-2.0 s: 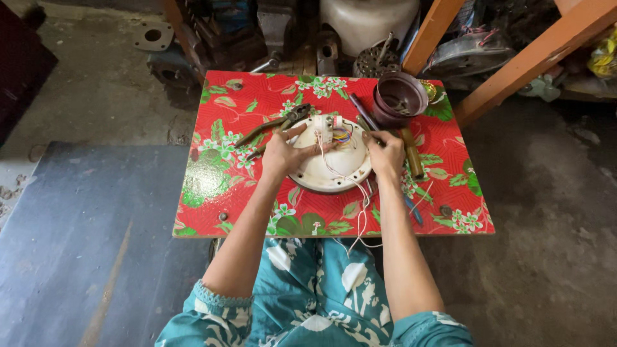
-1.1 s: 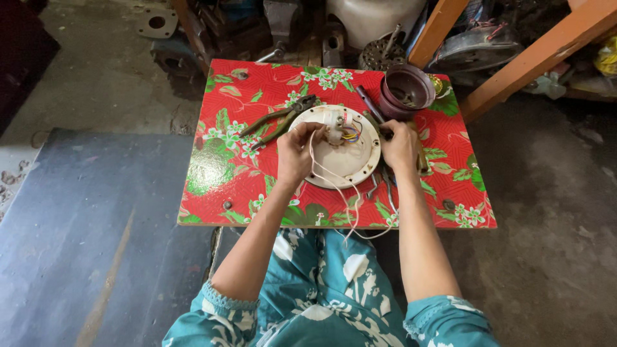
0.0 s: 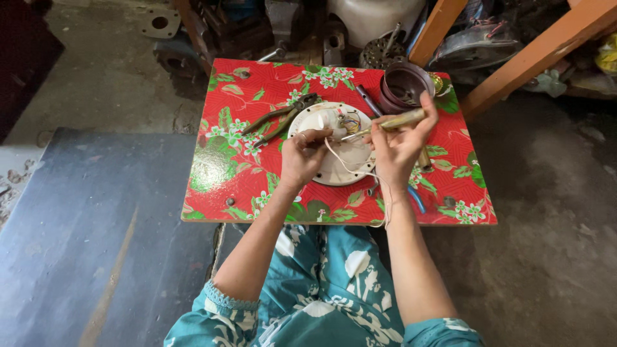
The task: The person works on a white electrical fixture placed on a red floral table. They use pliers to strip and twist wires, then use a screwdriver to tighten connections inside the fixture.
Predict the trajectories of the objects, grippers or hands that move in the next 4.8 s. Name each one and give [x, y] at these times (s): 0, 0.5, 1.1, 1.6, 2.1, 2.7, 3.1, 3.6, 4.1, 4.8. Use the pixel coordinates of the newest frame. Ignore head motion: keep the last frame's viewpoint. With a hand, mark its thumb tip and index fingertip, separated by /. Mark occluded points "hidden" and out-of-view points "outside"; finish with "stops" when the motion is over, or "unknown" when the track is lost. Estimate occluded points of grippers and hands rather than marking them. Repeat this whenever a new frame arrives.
round white electrical fixture: [334, 144] [334, 144] [336, 143] [337, 143] [337, 143] [336, 140] [335, 130] stops
screwdriver with yellowish handle: [386, 124] [385, 141] [388, 149] [388, 149] [387, 148] [372, 152] [373, 140] [365, 138] [365, 137] [358, 133]
thin white wire leads: [368, 174] [366, 180] [369, 177] [369, 178] [370, 176] [355, 185] [360, 166] [359, 160] [361, 160] [356, 164]
left hand: [331, 144]/[330, 132] [339, 140]/[328, 137] [344, 140]/[331, 137] [344, 139]/[331, 136] [346, 138]/[328, 133] [343, 136]/[342, 103] [344, 126]/[346, 94] stops
right hand: [378, 124]/[423, 99] [386, 135]/[400, 135] [390, 140]/[404, 146] [393, 142]/[405, 147] [389, 143]/[402, 147] [366, 146]/[375, 144] [368, 137]/[373, 133] [359, 138]/[364, 141] [358, 136]/[366, 134] [356, 139]/[361, 140]

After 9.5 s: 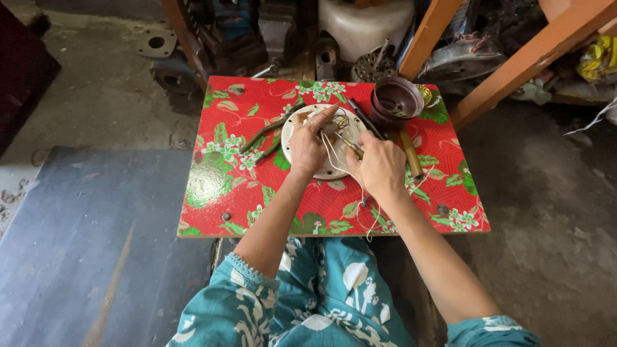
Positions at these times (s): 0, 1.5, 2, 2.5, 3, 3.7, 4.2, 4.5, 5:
screwdriver with yellowish handle: [356, 149] [356, 149] [358, 149] [356, 145] [354, 149] [366, 138] [368, 142] stops
thin white wire leads: [354, 177] [352, 180] [349, 186] [350, 187] [350, 186] [346, 188] [380, 222] [379, 222] [313, 192]
left hand: [337, 134]/[337, 106] [337, 135]/[337, 108] [335, 135]/[337, 108] [336, 135]/[338, 107] [336, 135]/[337, 108] [337, 141]/[326, 96] [341, 149]/[322, 141] [324, 151]/[317, 138] [324, 139]/[316, 140]
right hand: [347, 149]/[359, 146] [347, 147]/[361, 150] [351, 152]/[363, 145] [353, 147]/[363, 145] [352, 152]/[363, 148] [359, 138]/[364, 137] stops

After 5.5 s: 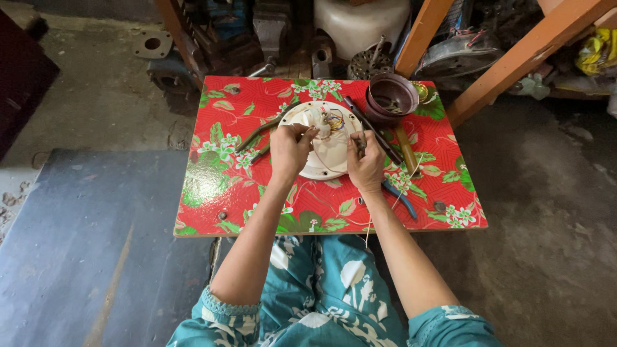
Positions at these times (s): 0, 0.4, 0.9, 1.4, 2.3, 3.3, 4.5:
screwdriver with yellowish handle: [360, 143] [359, 142] [358, 143] [357, 143] [355, 146] [349, 150] [346, 149]
thin white wire leads: [308, 190] [309, 194] [314, 197] [314, 198] [335, 196] stops
left hand: [313, 131]/[309, 135] [311, 130]/[306, 133] [313, 131]/[308, 135] [314, 131]/[310, 135] [328, 135]/[317, 114] [328, 129]/[317, 114] [326, 130]/[316, 113]
right hand: [349, 139]/[355, 139] [349, 138]/[355, 139] [349, 139]/[354, 139] [349, 140]/[354, 138] [353, 152]/[354, 136] [343, 152]/[353, 149] [342, 152]/[348, 150]

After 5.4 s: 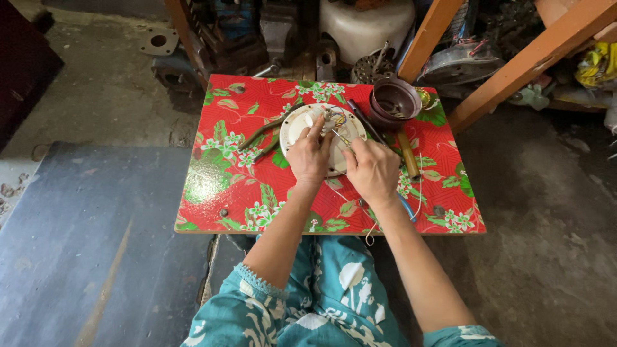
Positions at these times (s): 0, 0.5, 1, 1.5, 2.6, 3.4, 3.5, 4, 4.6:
left hand: [332, 133]/[322, 115] [331, 132]/[320, 115] [331, 133]/[322, 115] [330, 133]/[322, 115] [334, 103]/[333, 106] [330, 101]/[325, 103] stops

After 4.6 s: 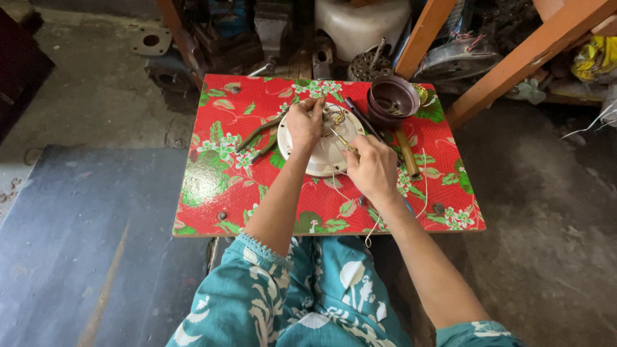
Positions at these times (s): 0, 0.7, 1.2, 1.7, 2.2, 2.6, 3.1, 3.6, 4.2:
thin white wire leads: [343, 196] [352, 195] [376, 230] [387, 206] stops
left hand: [322, 99]/[318, 100] [320, 99]/[323, 103] [315, 112]/[315, 100] stops
right hand: [345, 151]/[353, 147] [355, 142]/[354, 151] [351, 152]/[352, 147] [344, 149]/[342, 149] stops

